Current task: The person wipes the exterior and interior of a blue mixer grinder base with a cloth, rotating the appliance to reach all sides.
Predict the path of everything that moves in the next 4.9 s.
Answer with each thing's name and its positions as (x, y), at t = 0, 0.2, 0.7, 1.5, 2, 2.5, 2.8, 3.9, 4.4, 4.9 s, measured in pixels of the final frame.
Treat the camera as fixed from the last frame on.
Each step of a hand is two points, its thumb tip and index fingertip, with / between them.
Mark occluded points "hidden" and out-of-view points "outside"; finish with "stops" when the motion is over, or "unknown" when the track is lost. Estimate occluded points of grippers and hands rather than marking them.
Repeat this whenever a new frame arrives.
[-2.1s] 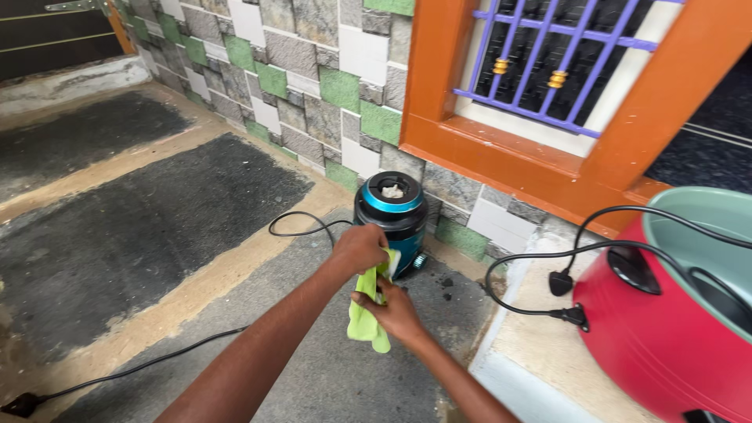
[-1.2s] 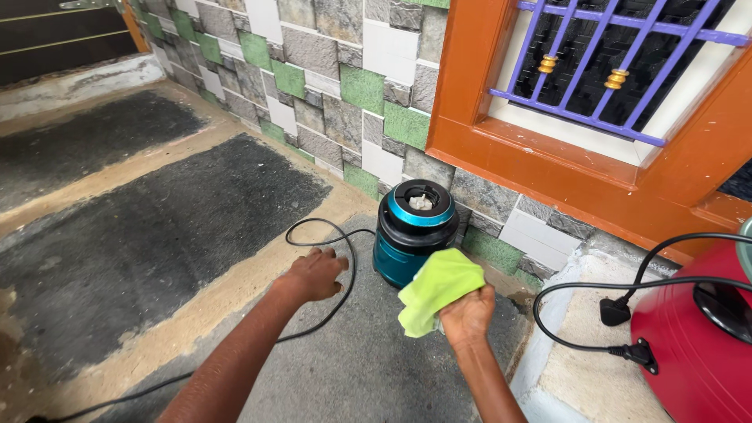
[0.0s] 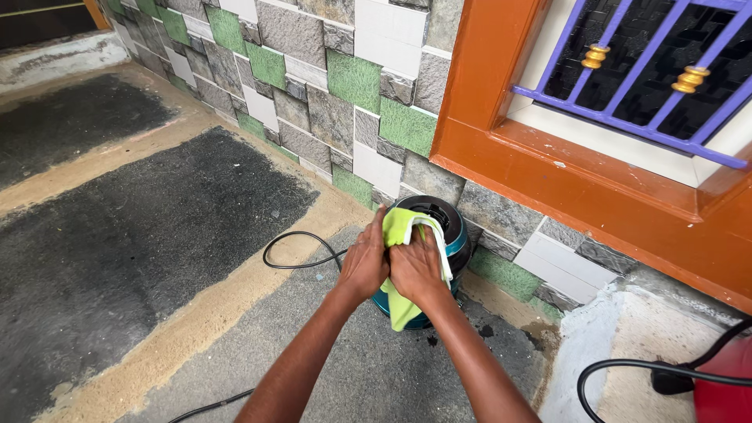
blue and black mixer grinder base: (421, 258) (418, 259) (422, 258) (422, 261) (418, 264) (422, 261) (426, 264) (423, 324) (419, 301) (423, 282)
lime green cloth: (409, 253) (402, 247) (418, 254) (441, 252) (433, 245) (440, 285) (457, 326) (477, 348) (481, 299) (456, 319)
left hand: (380, 256)/(377, 201) (377, 245)/(366, 202) (396, 250)/(394, 225) (401, 259)/(413, 235) (390, 254)/(409, 234) (391, 251)/(409, 228) (407, 265)/(424, 235) (440, 330)/(431, 283) (442, 265)/(435, 243) (442, 254)/(432, 243)
right hand: (396, 260)/(396, 247) (393, 245)/(396, 245) (398, 266)/(401, 244) (433, 223)/(445, 232) (425, 233)/(429, 243) (437, 305)/(436, 288) (447, 322)/(441, 338) (443, 349)/(450, 364) (444, 304)/(455, 315) (392, 328)/(412, 298)

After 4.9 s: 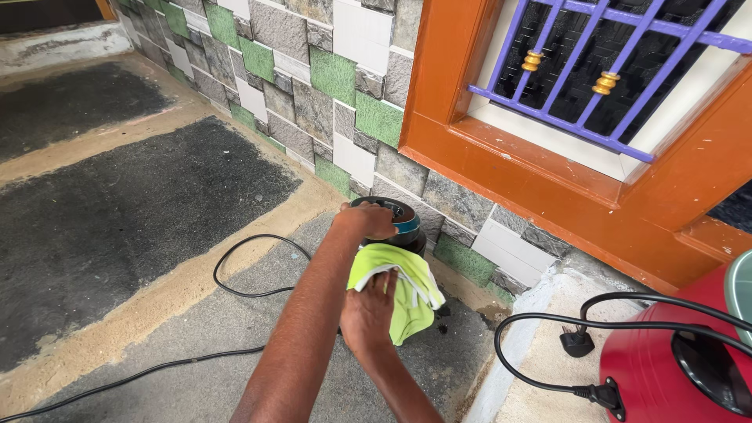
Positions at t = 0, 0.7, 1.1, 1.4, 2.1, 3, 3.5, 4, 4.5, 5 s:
blue and black mixer grinder base: (378, 258) (382, 258) (377, 260) (375, 263) (381, 255) (369, 271) (370, 275) (370, 267) (348, 271) (331, 259)
lime green cloth: (397, 284) (401, 275) (398, 269) (399, 283) (391, 276) (426, 282) (416, 278) (428, 284) (400, 260) (353, 283)
left hand: (391, 231)/(386, 223) (406, 223)/(395, 209) (407, 218)/(395, 209) (396, 229)/(393, 215) (398, 215)/(393, 208) (386, 205)/(391, 220) (407, 222)/(392, 235) (399, 216)/(386, 222) (353, 205)/(347, 216) (326, 223)/(303, 212)
right hand: (339, 289)/(360, 265) (324, 282)/(343, 246) (353, 265)/(376, 255) (351, 284)/(378, 270) (338, 285)/(348, 259) (402, 264)/(411, 293) (389, 279)/(387, 274) (428, 233)/(419, 235) (379, 243)/(387, 235) (300, 289)/(315, 272)

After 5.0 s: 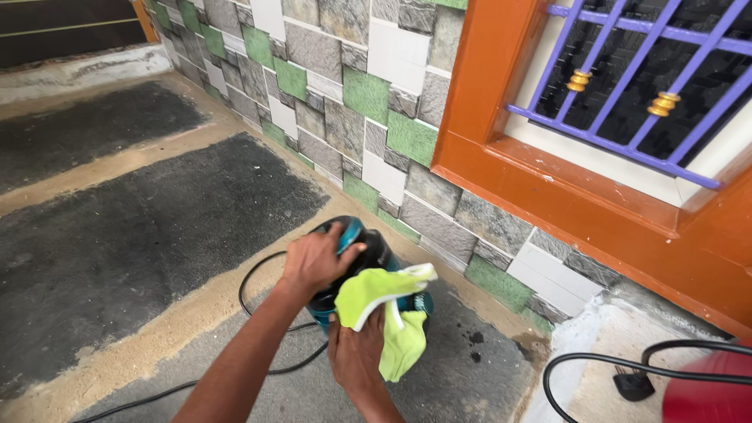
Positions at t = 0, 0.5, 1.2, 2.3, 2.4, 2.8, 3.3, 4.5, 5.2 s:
lime green cloth: (385, 309) (397, 285) (405, 300) (394, 287) (393, 289) (412, 318) (414, 302) (383, 303) (421, 296)
left hand: (359, 245)/(334, 232) (358, 238)/(332, 237) (358, 232)/(332, 229) (360, 232)/(331, 236) (354, 230)/(328, 237) (355, 228)/(329, 233) (346, 224)/(321, 228) (373, 228)/(343, 213) (377, 241)/(353, 214)
right hand: (331, 315)/(346, 296) (353, 276)/(369, 263) (390, 259)/(394, 283) (365, 274)/(378, 268) (376, 261)/(384, 263) (402, 270)/(413, 287) (397, 334)/(409, 332) (339, 338)/(353, 309) (403, 319)/(409, 316)

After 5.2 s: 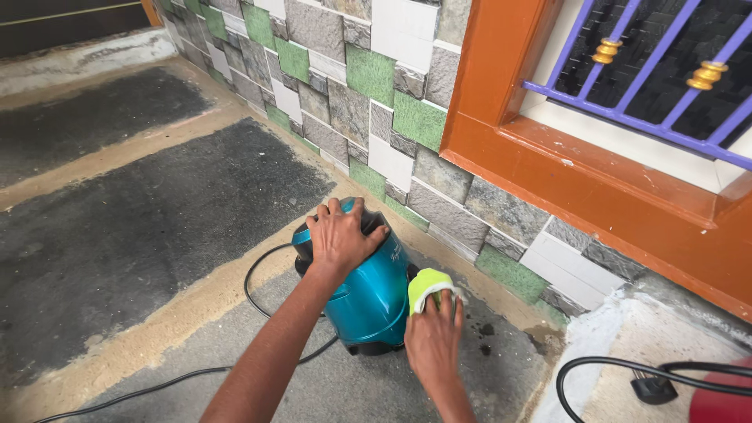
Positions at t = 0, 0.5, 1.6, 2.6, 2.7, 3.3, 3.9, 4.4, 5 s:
lime green cloth: (431, 291) (432, 318) (431, 313) (440, 327) (424, 315) (422, 321) (421, 334) (432, 324) (424, 321)
left hand: (384, 233)/(358, 204) (386, 226)/(358, 200) (383, 229)/(358, 206) (394, 276)/(380, 223) (394, 277)/(381, 224) (393, 270)/(381, 228) (393, 266)/(380, 227) (391, 260)/(376, 223) (390, 251)/(368, 223)
right hand: (412, 315)/(419, 312) (428, 278)/(434, 289) (445, 275)/(429, 268) (444, 318)/(439, 293) (398, 330)/(412, 305) (401, 344)/(410, 319) (418, 319)/(410, 329) (418, 323)/(411, 337) (399, 344)/(408, 324)

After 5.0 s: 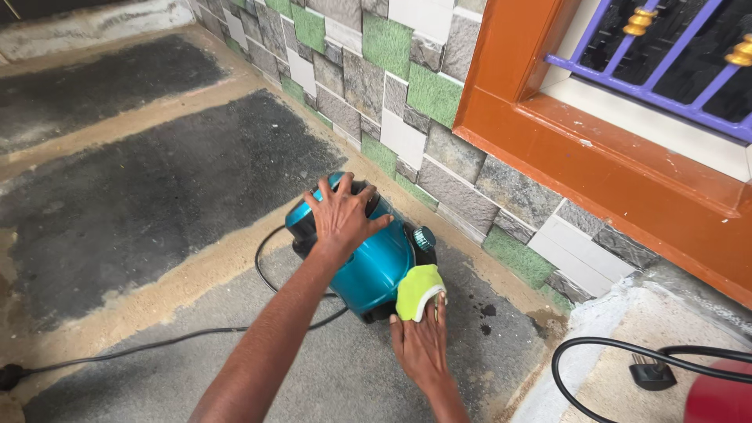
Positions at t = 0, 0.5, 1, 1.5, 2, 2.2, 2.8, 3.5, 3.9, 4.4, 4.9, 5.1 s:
blue and black mixer grinder base: (358, 249) (348, 247) (352, 249) (358, 249) (365, 242) (368, 247) (400, 229) (397, 226) (385, 228) (371, 233) (356, 246) (357, 245)
lime green cloth: (419, 293) (406, 268) (413, 279) (424, 256) (399, 264) (412, 257) (414, 285) (428, 261) (406, 269) (374, 284) (316, 322) (337, 317)
left hand: (391, 222)/(370, 194) (375, 206)/(360, 187) (374, 212)/(375, 197) (346, 198)/(333, 177) (354, 200)/(334, 182) (370, 203)/(345, 179) (415, 181)/(391, 165) (420, 169)/(400, 166) (400, 169)/(380, 164) (349, 178)/(332, 181) (306, 206)/(288, 199) (310, 205)/(291, 194)
right hand: (393, 313)/(404, 295) (385, 270)/(392, 268) (380, 244)/(390, 274) (376, 242)/(390, 223) (352, 268)/(372, 245) (397, 208)/(396, 218) (360, 295)/(382, 286) (415, 258)/(428, 249) (401, 242)/(425, 249) (371, 266)/(381, 268) (346, 287)/(336, 286) (363, 303)/(349, 293)

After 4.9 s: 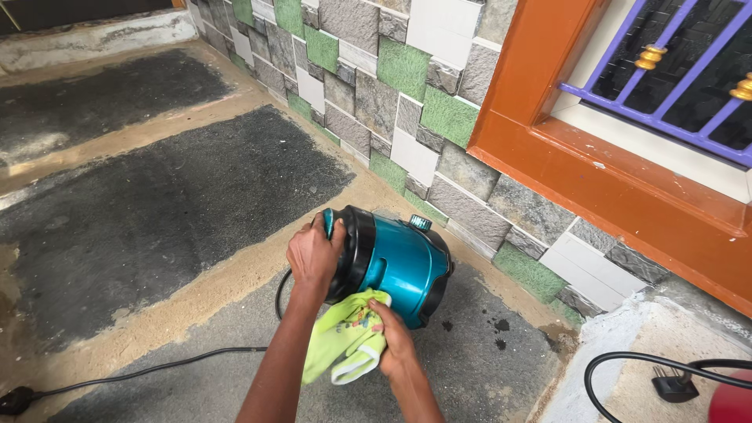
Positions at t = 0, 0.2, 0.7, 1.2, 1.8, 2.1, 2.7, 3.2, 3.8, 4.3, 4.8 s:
blue and black mixer grinder base: (385, 261) (388, 260) (392, 264) (416, 258) (430, 251) (441, 260) (448, 266) (435, 255) (425, 252) (409, 248) (408, 250)
lime green cloth: (345, 336) (367, 332) (412, 350) (427, 324) (439, 318) (423, 330) (484, 366) (435, 327) (387, 326) (384, 322) (413, 332)
left hand: (338, 222)/(319, 215) (343, 221)/(322, 210) (362, 219)/(339, 207) (418, 215)/(394, 196) (445, 202)/(422, 191) (477, 218)/(456, 201) (485, 217)/(467, 197) (467, 210)/(445, 186) (429, 201)/(405, 185) (396, 203)/(372, 188) (395, 203)/(370, 190)
right hand: (375, 301)/(363, 300) (394, 317)/(378, 307) (449, 322)/(452, 321) (438, 291)/(438, 292) (404, 309)/(418, 292) (433, 309)/(439, 302) (505, 335)/(492, 329) (442, 296)/(436, 284) (403, 289)/(393, 284) (413, 305)/(402, 296) (435, 299)/(437, 288)

